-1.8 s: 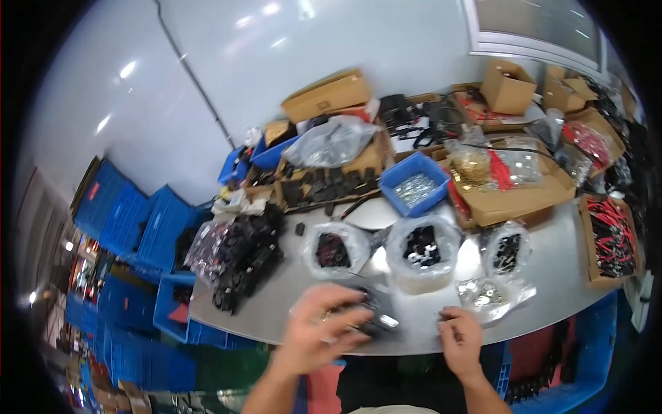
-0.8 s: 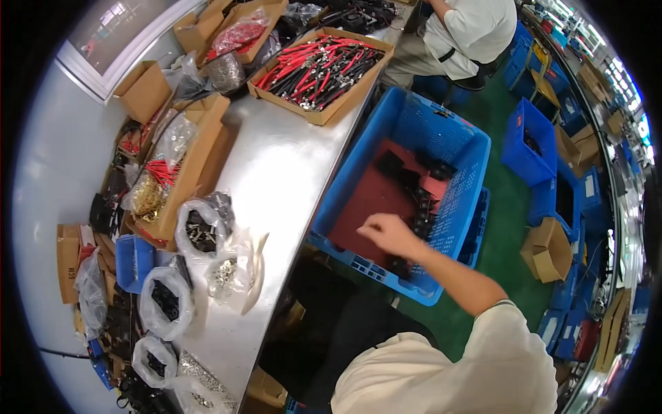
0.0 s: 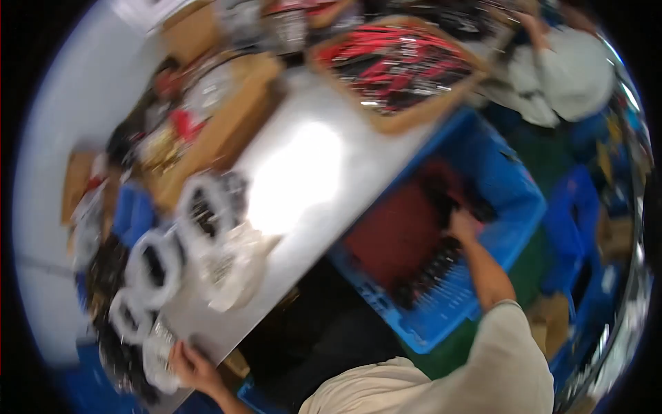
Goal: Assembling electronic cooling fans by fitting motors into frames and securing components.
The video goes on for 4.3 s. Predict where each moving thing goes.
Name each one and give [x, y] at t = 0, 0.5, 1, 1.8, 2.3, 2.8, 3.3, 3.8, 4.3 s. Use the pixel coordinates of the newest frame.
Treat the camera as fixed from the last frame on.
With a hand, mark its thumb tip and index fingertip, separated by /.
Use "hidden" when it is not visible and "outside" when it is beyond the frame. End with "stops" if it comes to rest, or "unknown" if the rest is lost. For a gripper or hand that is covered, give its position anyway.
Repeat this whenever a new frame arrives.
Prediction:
black fan with labelled grille plate and red lead: [443, 202] [466, 197] [469, 203] [352, 139] [362, 137] [371, 136] stops
pair of black fans on metal plates: [437, 186] [457, 185] [461, 190] [323, 112] [274, 126] [279, 132] stops
left hand: [186, 348]/[179, 343] [202, 335]/[198, 331] [198, 335]/[194, 328] [196, 338]/[190, 332] [186, 337]/[182, 331] [180, 341]/[176, 335] [179, 352]/[175, 351] [180, 347]/[175, 348] [189, 349]/[184, 342]
right hand: [445, 236]/[457, 212] [461, 217]/[462, 215] [476, 224]/[478, 219] [355, 170]/[340, 119] [292, 202]/[270, 162] [447, 240]/[457, 218] [422, 191]/[441, 179] [466, 207]/[477, 199] [481, 198]/[491, 192]

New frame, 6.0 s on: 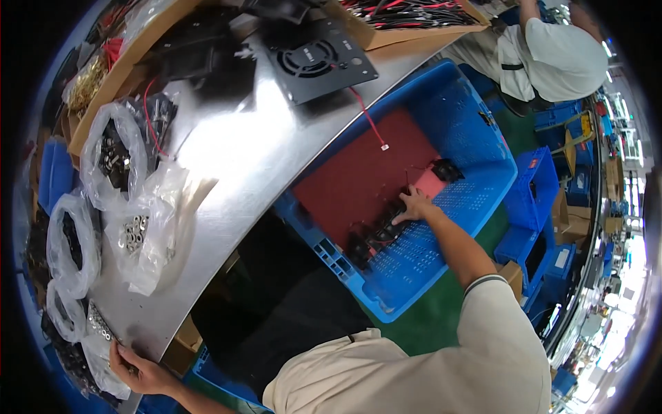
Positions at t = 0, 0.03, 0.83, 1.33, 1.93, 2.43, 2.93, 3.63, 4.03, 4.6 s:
bunch of black cooling fans: [398, 209] [398, 209] [399, 210] [414, 197] [401, 194] [403, 189] [402, 187] [415, 181] [494, 161] [241, 113]
black cooling fan with plate and red wire: hidden hidden hidden hidden hidden hidden hidden hidden [489, 171] [201, 189]
left hand: [118, 349]/[111, 340] [119, 349]/[112, 341] [117, 352]/[110, 345] [119, 350]/[111, 342] [122, 349]/[114, 342] [121, 354]/[113, 347] [120, 357]/[113, 350] [124, 355]/[118, 348] [132, 348]/[124, 342] [146, 338]/[139, 334]
right hand: [395, 223]/[399, 194] [394, 220]/[398, 195] [403, 214]/[397, 203] [420, 198]/[420, 189] [403, 195]/[404, 188] [390, 201]/[394, 185] [387, 202]/[390, 187] [410, 191]/[415, 184] [486, 152]/[492, 144] [243, 126]/[249, 95]

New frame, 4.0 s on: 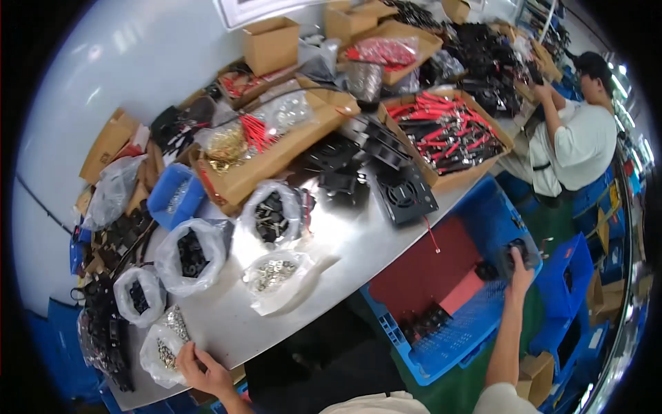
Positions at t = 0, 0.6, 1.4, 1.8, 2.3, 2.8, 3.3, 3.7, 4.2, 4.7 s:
bunch of black cooling fans: [518, 256] [378, 219] [360, 205] stops
black cooling fan with plate and red wire: [513, 264] [352, 254] [331, 232] [331, 232] [332, 225] [243, 258] [219, 354] [234, 331] [221, 339] [222, 333]
terminal bolt with black head: hidden hidden hidden hidden hidden hidden hidden hidden [253, 244] [227, 344]
left hand: [194, 351]/[189, 344] [216, 348]/[212, 342] [213, 350]/[211, 344] [308, 367]/[310, 320] [406, 368]/[436, 373] [274, 358]/[295, 333] [191, 346]/[209, 318] [222, 325]/[206, 304] [218, 341]/[195, 316] [222, 352]/[220, 344]
right hand: [513, 250]/[519, 242] [370, 228]/[370, 209] [338, 218]/[402, 205] [403, 225]/[445, 202] [327, 226]/[351, 164] [282, 290]/[239, 242] [234, 378]/[221, 343] [292, 212]/[280, 203] [257, 262]/[250, 243] [230, 350]/[228, 335]

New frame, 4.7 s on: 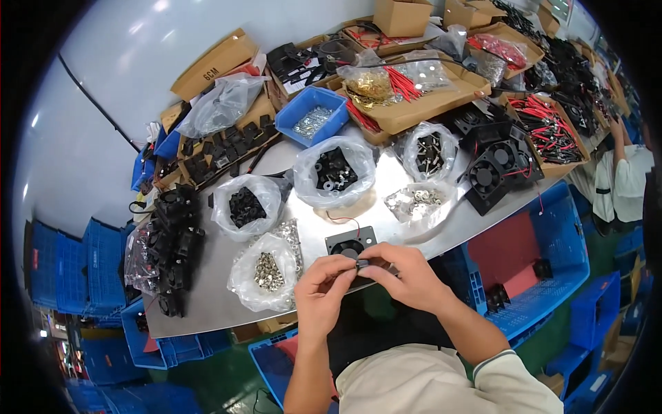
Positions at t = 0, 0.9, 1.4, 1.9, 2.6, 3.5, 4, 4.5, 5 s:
terminal bolt with black head: [361, 264] [350, 275] [332, 283] [320, 292] [331, 295] [361, 290] [356, 288] [379, 267] [376, 249]
black plastic insulating washer: hidden hidden hidden hidden hidden [361, 255] [354, 283] [378, 270] [379, 253]
left hand: [350, 273]/[353, 263] [345, 285]/[345, 274] [328, 289]/[326, 275] [313, 299]/[313, 285] [329, 297]/[333, 283] [361, 293]/[363, 276] [363, 298]/[359, 283] [380, 287]/[368, 253] [372, 266]/[372, 239]
right hand: [366, 269]/[363, 255] [354, 275]/[355, 279] [352, 294]/[347, 279] [346, 295]/[343, 283] [326, 168]/[325, 163] [371, 262]/[353, 243] [367, 290]/[357, 281] [384, 277]/[376, 264] [390, 253]/[385, 242]

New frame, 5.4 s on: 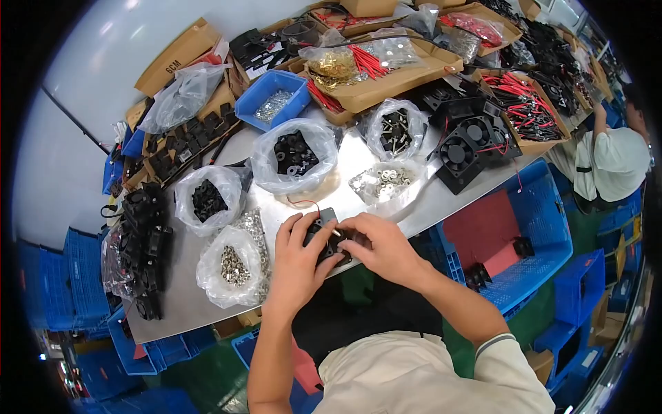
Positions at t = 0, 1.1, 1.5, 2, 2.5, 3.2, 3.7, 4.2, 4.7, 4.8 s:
black plastic insulating bushing: hidden hidden [216, 192] [309, 210] [333, 240] [333, 244] [335, 242] hidden hidden hidden
silver flat washer: hidden hidden hidden hidden hidden [388, 182] [393, 173] [331, 236] [336, 237] [336, 238]
left hand: [335, 258]/[330, 221] [337, 253]/[314, 214] [341, 252]/[320, 221] [337, 255]/[314, 214] stops
right hand: [348, 244]/[345, 225] [320, 213]/[305, 204] [227, 199]/[224, 196] [315, 211]/[310, 201] [338, 235]/[340, 230] [394, 181]/[394, 174] [399, 173]/[398, 166] [335, 239]/[332, 234] stops

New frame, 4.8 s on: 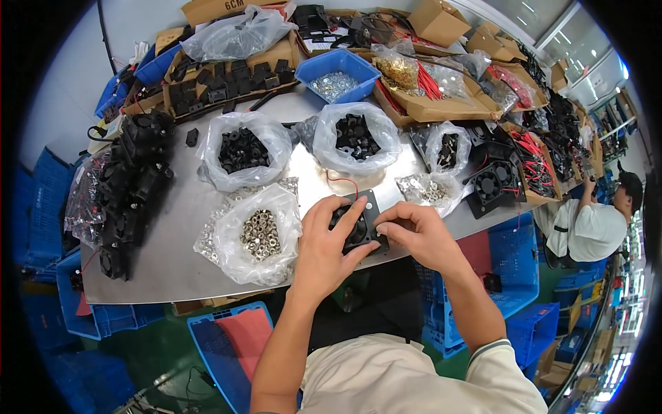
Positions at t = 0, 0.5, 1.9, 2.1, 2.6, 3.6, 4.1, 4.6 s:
left hand: [367, 246]/[363, 200] [371, 245]/[363, 199] [367, 248]/[357, 198] [367, 247]/[356, 198] [362, 248]/[357, 196] [358, 247]/[353, 196] [362, 246]/[353, 194] [352, 249]/[351, 195]
right hand: [383, 228]/[378, 224] [396, 216]/[392, 211] [389, 241]/[381, 229] [385, 242]/[377, 231] [381, 239]/[380, 229] [406, 249]/[404, 234] [408, 230]/[404, 223] [401, 224]/[394, 217]

